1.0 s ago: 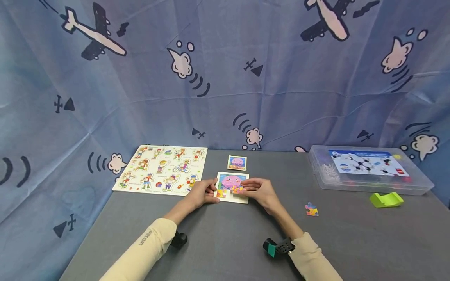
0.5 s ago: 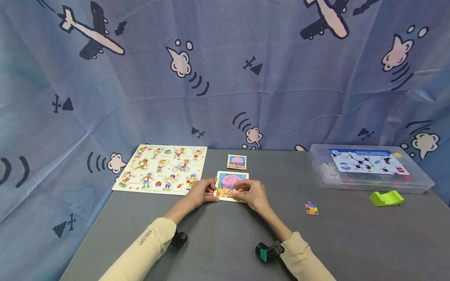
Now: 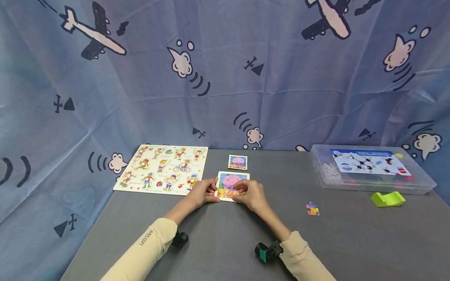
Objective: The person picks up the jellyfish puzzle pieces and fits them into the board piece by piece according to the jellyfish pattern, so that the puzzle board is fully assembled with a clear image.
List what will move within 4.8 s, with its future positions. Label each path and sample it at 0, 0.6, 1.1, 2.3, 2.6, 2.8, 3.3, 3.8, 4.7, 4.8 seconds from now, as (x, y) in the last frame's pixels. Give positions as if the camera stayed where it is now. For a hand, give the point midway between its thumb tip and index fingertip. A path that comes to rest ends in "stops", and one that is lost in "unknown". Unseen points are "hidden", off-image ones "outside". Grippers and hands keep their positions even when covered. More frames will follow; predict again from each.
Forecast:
blue, pink and yellow corner jigsaw piece: (313, 209) (313, 209) (313, 209) (313, 209) (313, 210) (312, 210) (312, 207) (307, 199) (281, 194) (277, 193)
right hand: (240, 193) (240, 190) (246, 189) (323, 204) (323, 208) (323, 208) (322, 207) (316, 198) (290, 193) (286, 192)

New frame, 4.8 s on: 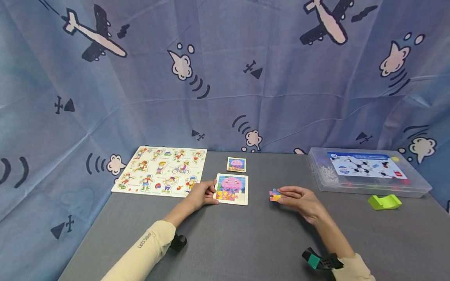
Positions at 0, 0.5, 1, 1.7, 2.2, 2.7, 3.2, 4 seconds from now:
blue, pink and yellow corner jigsaw piece: (276, 195) (258, 195) (244, 195) (239, 196) stops
right hand: (285, 194) (268, 194) (255, 193) (249, 195) stops

